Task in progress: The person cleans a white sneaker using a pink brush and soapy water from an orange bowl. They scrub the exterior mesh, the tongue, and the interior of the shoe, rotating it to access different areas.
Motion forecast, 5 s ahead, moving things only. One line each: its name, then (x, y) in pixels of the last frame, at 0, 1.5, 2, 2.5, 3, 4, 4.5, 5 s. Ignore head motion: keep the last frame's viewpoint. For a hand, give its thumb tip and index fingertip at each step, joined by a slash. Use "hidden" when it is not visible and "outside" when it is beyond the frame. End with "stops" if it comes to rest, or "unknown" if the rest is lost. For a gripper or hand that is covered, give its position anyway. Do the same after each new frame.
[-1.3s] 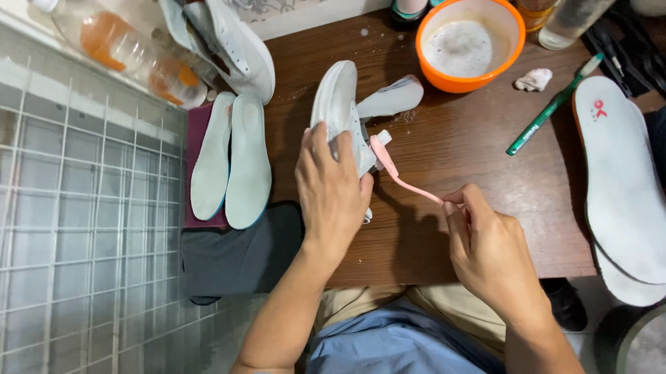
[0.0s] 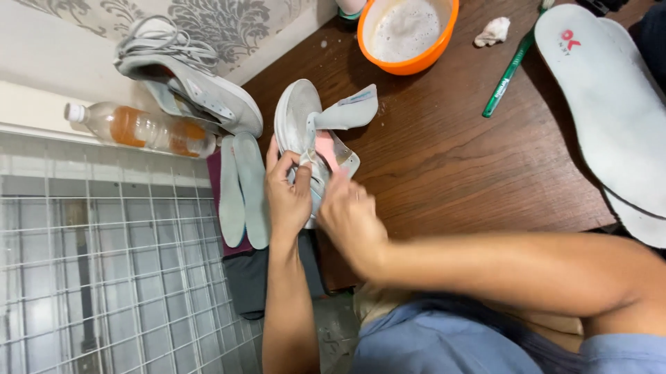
pink brush: (333, 164) (330, 146) (328, 158) (337, 178) (326, 154) (351, 183) (343, 162) (335, 152)
right hand: (351, 204)/(345, 181) (337, 181)/(337, 181) (336, 177)/(340, 188) (348, 207)/(338, 185) (342, 188)/(336, 171) (349, 188)/(349, 177) (359, 202)/(356, 183) (353, 189)/(349, 168)

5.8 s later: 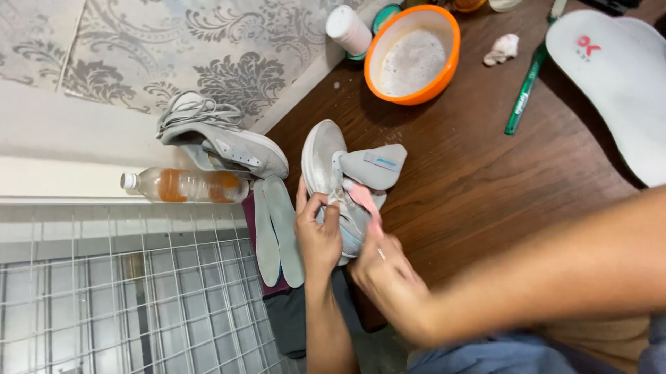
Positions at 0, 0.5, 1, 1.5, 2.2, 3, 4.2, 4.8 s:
white sneaker: (335, 187) (337, 184) (343, 183) (330, 204) (313, 197) (312, 205) (355, 200) (363, 209)
pink brush: (373, 212) (370, 200) (369, 198) (354, 228) (344, 226) (383, 182) (403, 69) (446, 21)
left hand: (332, 202)/(338, 204) (334, 202)/(338, 205) (338, 203)/(338, 213) (330, 213)/(320, 222) (320, 211)/(312, 221) (307, 211)/(309, 213) (323, 153)/(328, 136) (339, 150)/(327, 177)
right hand: (394, 219)/(375, 201) (388, 233)/(379, 217) (379, 209)/(385, 211) (372, 242)/(370, 229) (350, 234)/(363, 227) (458, 186)/(402, 169) (519, 38)/(500, 20) outside

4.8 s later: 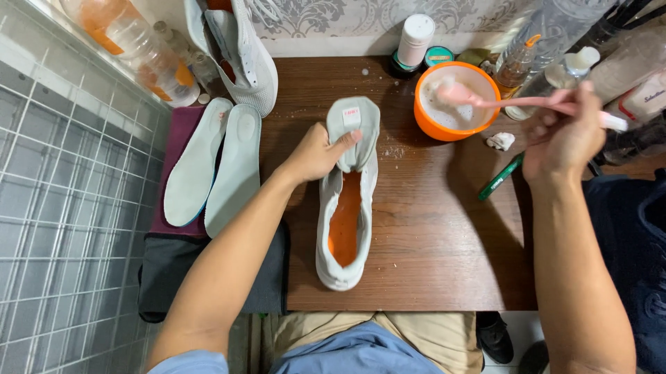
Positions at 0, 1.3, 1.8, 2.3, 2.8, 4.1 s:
white sneaker: (347, 199) (331, 221) (334, 217) (334, 223) stops
pink brush: (515, 102) (347, 136) (384, 92) (369, 116) (345, 140) (349, 137)
left hand: (360, 134)/(330, 150) (337, 138)/(327, 159) (337, 136)/(314, 156) (337, 138)/(336, 159) (335, 145)/(339, 158) (335, 142)/(345, 150)
right hand: (586, 84)/(558, 106) (358, 49)/(358, 78) (399, 25)/(395, 57) (388, 37)/(386, 69) (362, 56)/(361, 84) (378, 61)/(372, 81)

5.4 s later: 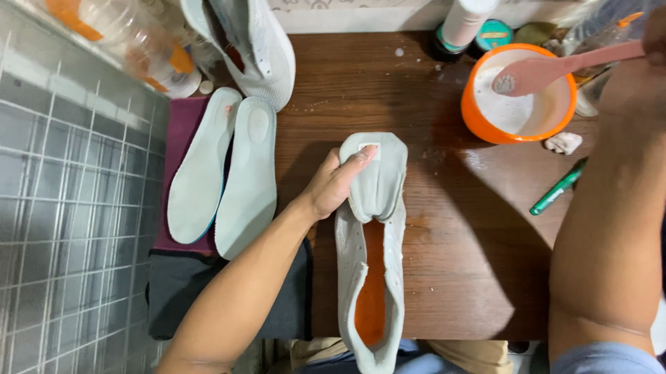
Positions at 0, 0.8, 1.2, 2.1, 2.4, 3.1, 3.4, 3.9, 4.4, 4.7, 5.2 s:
white sneaker: (371, 255) (376, 267) (376, 276) (371, 277) (371, 277) stops
pink brush: (588, 59) (574, 61) (400, 163) (392, 152) (394, 149) (426, 117) (431, 115) (414, 157) (448, 130) (471, 109) (421, 171)
left hand: (370, 150)/(379, 166) (360, 156)/(391, 168) (372, 160)/(384, 180) (372, 160)/(399, 175) (370, 160)/(369, 184) (369, 154)/(376, 177) (368, 153)/(376, 181) (366, 152)/(385, 164) (368, 150)/(369, 182) stops
right hand: outside/(661, 46) outside (430, 60)/(435, 96) (435, 52)/(430, 90) (424, 59)/(427, 97) (460, 29)/(459, 75) (462, 29)/(468, 71) (476, 47)/(459, 95) (518, 35)/(497, 88) (563, 13)/(541, 65) (490, 54)/(476, 97)

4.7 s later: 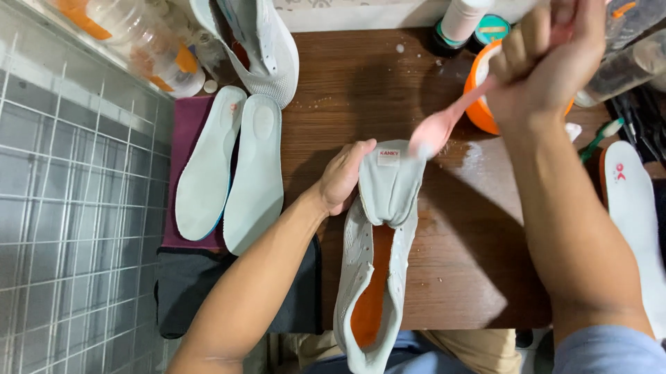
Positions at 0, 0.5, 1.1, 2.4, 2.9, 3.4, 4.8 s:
pink brush: (479, 91) (429, 156) (491, 86) (402, 119) (403, 101) (373, 155) (428, 101)
left hand: (374, 138)/(379, 168) (377, 139)/(379, 168) (376, 138)/(383, 171) (377, 142)/(397, 155) (374, 142)/(382, 157) (377, 147)/(389, 161) (374, 143)/(391, 157)
right hand: outside/(547, 45) (497, 36)/(483, 80) outside/(560, 41) (440, 30)/(434, 74) (424, 14)/(432, 51) (375, 54)/(386, 87) (464, 1)/(453, 46)

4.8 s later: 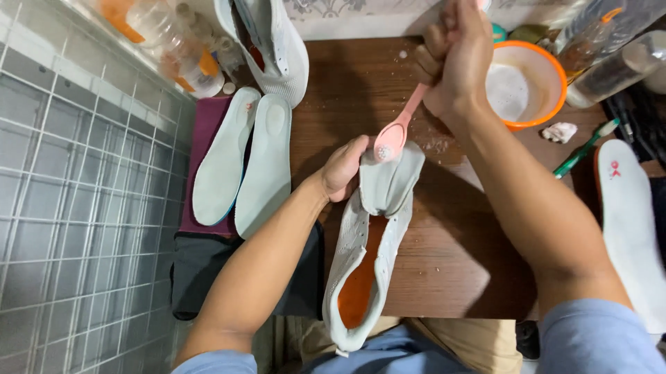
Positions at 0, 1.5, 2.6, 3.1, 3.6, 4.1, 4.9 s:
pink brush: (420, 91) (558, 60) (444, 116) (449, 98) (442, 99) (417, 144) (454, 109)
left hand: (374, 136)/(391, 148) (364, 140)/(422, 140) (402, 174)/(396, 188) (404, 168)/(415, 183) (406, 172)/(414, 191) (406, 168)/(415, 186) (397, 169)/(403, 179)
right hand: (448, 2)/(441, 43) outside/(643, 17) (518, 25)/(489, 68) (504, 14)/(487, 53) (479, 19)/(478, 57) (460, 42)/(451, 72) (504, 20)/(488, 55)

